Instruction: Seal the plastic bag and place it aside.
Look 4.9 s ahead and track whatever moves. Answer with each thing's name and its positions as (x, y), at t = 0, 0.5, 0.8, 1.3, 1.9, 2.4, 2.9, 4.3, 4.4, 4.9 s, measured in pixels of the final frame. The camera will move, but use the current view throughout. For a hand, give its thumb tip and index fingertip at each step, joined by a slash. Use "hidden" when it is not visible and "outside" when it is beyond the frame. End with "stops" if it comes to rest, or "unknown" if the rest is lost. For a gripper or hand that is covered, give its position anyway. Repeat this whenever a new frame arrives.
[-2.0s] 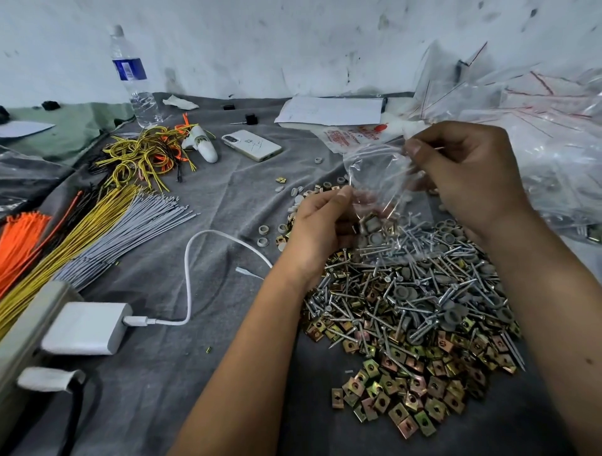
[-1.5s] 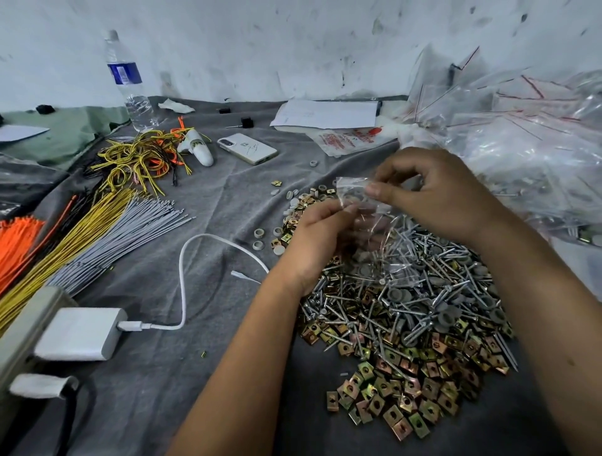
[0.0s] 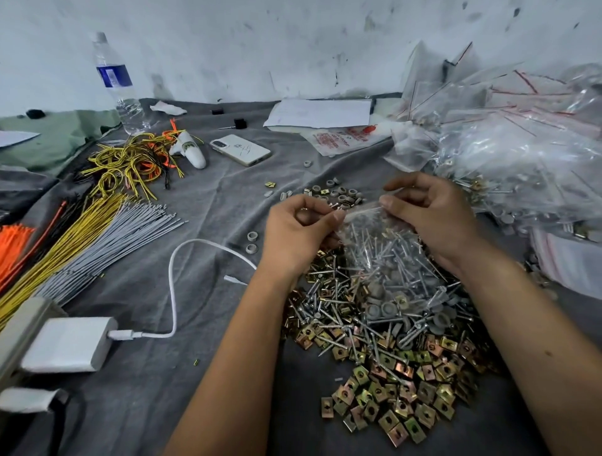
clear zip bag of hardware: (388, 261) (371, 266) (370, 269) (370, 270) (371, 268) (370, 262) (367, 258) (544, 155) (530, 156) (530, 156)
left hand: (337, 216)/(329, 217) (357, 221)/(347, 215) (354, 225)/(348, 229) (352, 225)/(347, 225) (347, 224)/(344, 224) (341, 215)/(335, 219) (335, 214)/(336, 215) (543, 160)/(556, 127) (529, 204)/(550, 165) (545, 195)/(551, 176)
right hand: (381, 201)/(386, 189) (364, 218)/(373, 201) (360, 220)/(368, 198) (360, 225)/(372, 209) (360, 222)/(365, 199) (373, 216)/(376, 197) (377, 211)/(385, 197) outside (599, 170)/outside (580, 256)/(588, 267)

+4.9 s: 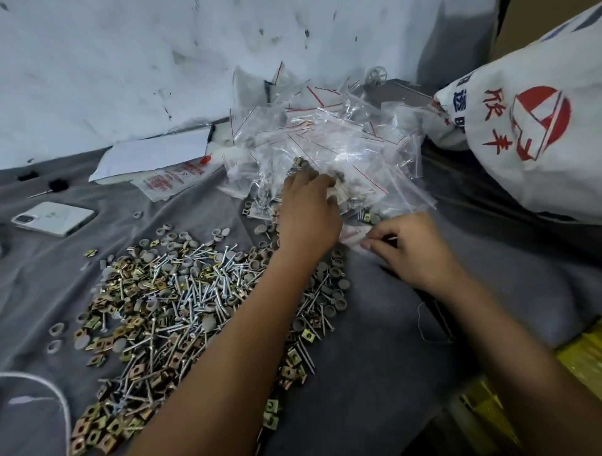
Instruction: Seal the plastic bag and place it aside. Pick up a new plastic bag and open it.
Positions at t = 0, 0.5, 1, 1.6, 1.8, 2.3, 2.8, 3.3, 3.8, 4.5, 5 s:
clear zip bag with red stripe: (362, 237) (394, 234) (442, 196) (335, 151) (239, 190) (122, 265) (131, 264) (134, 263) (134, 264) (136, 261) (117, 245)
stack of empty zip bags: (367, 243) (388, 256) (395, 251) stops
left hand: (327, 199)/(329, 181) (349, 243)/(353, 236) (439, 267)/(413, 238) (312, 183)/(318, 177) (170, 208)/(210, 199) (88, 281)/(58, 282) (152, 272)/(161, 282) (160, 276)/(166, 281) (148, 269)/(154, 282) (121, 286)/(121, 296) (106, 283)/(97, 286)
right hand: (362, 242)/(369, 249) (407, 208)/(397, 221) (449, 182)/(465, 170) (367, 163)/(367, 158) (286, 204)/(277, 196) (142, 274)/(164, 266) (141, 303)/(169, 293) (143, 304)/(168, 292) (147, 284)/(159, 285) (184, 250)/(192, 261) (173, 260)/(181, 252)

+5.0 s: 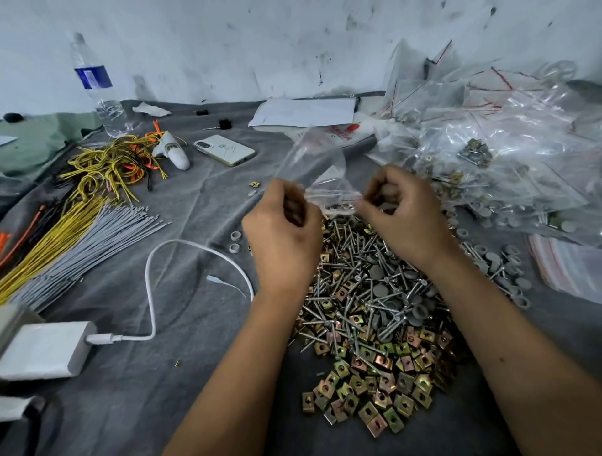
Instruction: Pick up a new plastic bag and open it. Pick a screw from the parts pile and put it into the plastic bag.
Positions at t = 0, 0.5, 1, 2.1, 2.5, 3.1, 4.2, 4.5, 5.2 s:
clear zip bag with red stripe: (320, 174) (300, 201) (325, 208) (326, 214) (328, 220) (329, 215) (333, 216) (328, 215) (324, 213)
silver screw: hidden (350, 244) (333, 215) hidden hidden hidden hidden hidden hidden
silver screw: hidden hidden hidden (338, 200) (327, 214) hidden hidden hidden hidden
silver screw: hidden hidden hidden hidden hidden hidden (340, 248) (345, 210) hidden
left hand: (303, 205)/(301, 204) (294, 209)/(293, 209) (318, 216)/(321, 218) (314, 210)/(315, 221) (315, 210)/(316, 222) (313, 213)/(313, 224) (312, 214)/(318, 222) (309, 214)/(315, 223) (304, 210)/(310, 220)
right hand: (354, 204)/(366, 198) (350, 250)/(351, 240) (344, 214)/(339, 203) (351, 200)/(352, 190) (336, 217)/(331, 205) (349, 242)/(351, 235) (339, 248)/(351, 237) (350, 211)/(349, 205) (334, 231)/(340, 225)

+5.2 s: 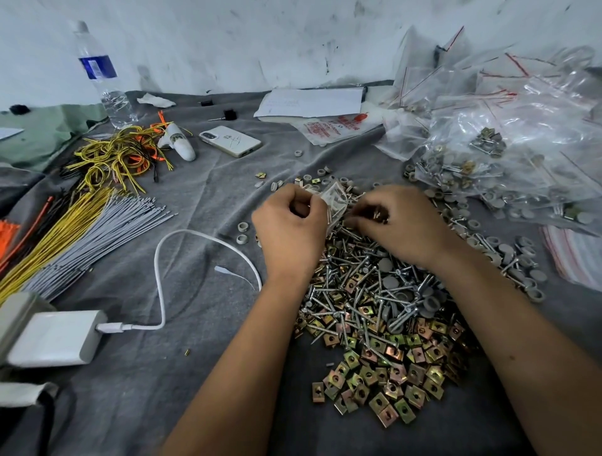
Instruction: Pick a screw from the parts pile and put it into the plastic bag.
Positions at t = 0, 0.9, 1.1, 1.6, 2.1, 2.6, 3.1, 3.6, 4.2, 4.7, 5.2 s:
clear zip bag with red stripe: (333, 203) (334, 201) (335, 203) (295, 194) (328, 201) (334, 208) (285, 192) (296, 192) (323, 203) (294, 192) (324, 205)
silver screw: hidden (358, 194) (342, 213) hidden hidden hidden hidden hidden hidden hidden hidden
left hand: (312, 201)/(319, 210) (312, 201)/(320, 208) (323, 205)/(326, 214) (275, 189)/(278, 196) (308, 197)/(310, 207) (316, 200)/(320, 207) (261, 184)/(267, 190) (272, 185)/(277, 191) (300, 192)/(305, 201) (271, 188)/(274, 195) (312, 198)/(312, 209)
right hand: (343, 222)/(349, 216) (354, 197)/(351, 183) (346, 217)/(340, 199) (379, 278)/(367, 257) (359, 229)/(354, 216) (345, 211)/(345, 201) (331, 250)/(324, 243) (345, 209)/(341, 205) (338, 201)/(344, 197) (323, 247)/(324, 237) (328, 251)/(327, 242)

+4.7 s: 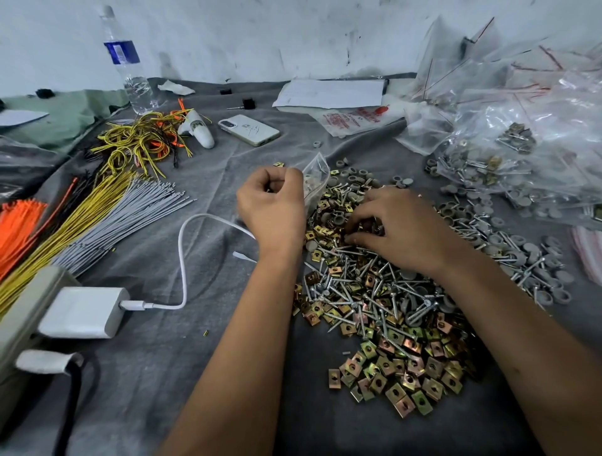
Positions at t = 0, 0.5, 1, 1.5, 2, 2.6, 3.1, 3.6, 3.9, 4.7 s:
clear zip bag with red stripe: (315, 181) (345, 195) (286, 182) (338, 192) (321, 186) (323, 188) (342, 200) (291, 183) (293, 183) (301, 182)
left hand: (292, 176)/(296, 182) (333, 188)/(333, 198) (274, 184)/(272, 183) (321, 189)/(327, 195) (301, 180)/(308, 185) (302, 185)/(308, 195) (327, 190)/(332, 199) (271, 179)/(275, 189) (273, 179)/(276, 191) (283, 182)/(288, 187)
right hand: (342, 238)/(343, 228) (346, 242)/(346, 232) (346, 238)/(348, 231) (357, 199)/(361, 186) (363, 183)/(365, 173) (346, 219)/(344, 207) (352, 204)/(349, 180) (316, 245)/(297, 230) (318, 251)/(306, 238) (321, 236)/(321, 224)

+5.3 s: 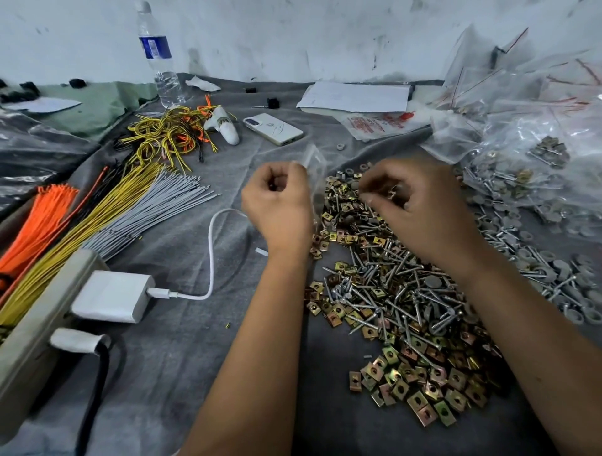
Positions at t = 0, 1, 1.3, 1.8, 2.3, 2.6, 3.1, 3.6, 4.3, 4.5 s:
clear zip bag with red stripe: (314, 172) (322, 190) (331, 198) (283, 174) (302, 179) (339, 196) (338, 197) (336, 192) (359, 209) (361, 207)
left hand: (296, 172)/(302, 177) (307, 183)/(310, 194) (326, 190)/(330, 199) (264, 174)/(270, 184) (284, 178)/(287, 189) (323, 192)/(327, 200) (322, 192)/(328, 201) (319, 192)/(323, 200) (346, 200)/(348, 207) (346, 200)/(348, 208)
right hand: (361, 199)/(357, 185) (341, 198)/(341, 195) (342, 199)/(337, 183) (321, 236)/(298, 230) (338, 238)/(332, 231) (353, 190)/(356, 179) (349, 220)/(348, 210) (350, 243)/(352, 233) (370, 203)/(365, 193) (376, 193)/(374, 198)

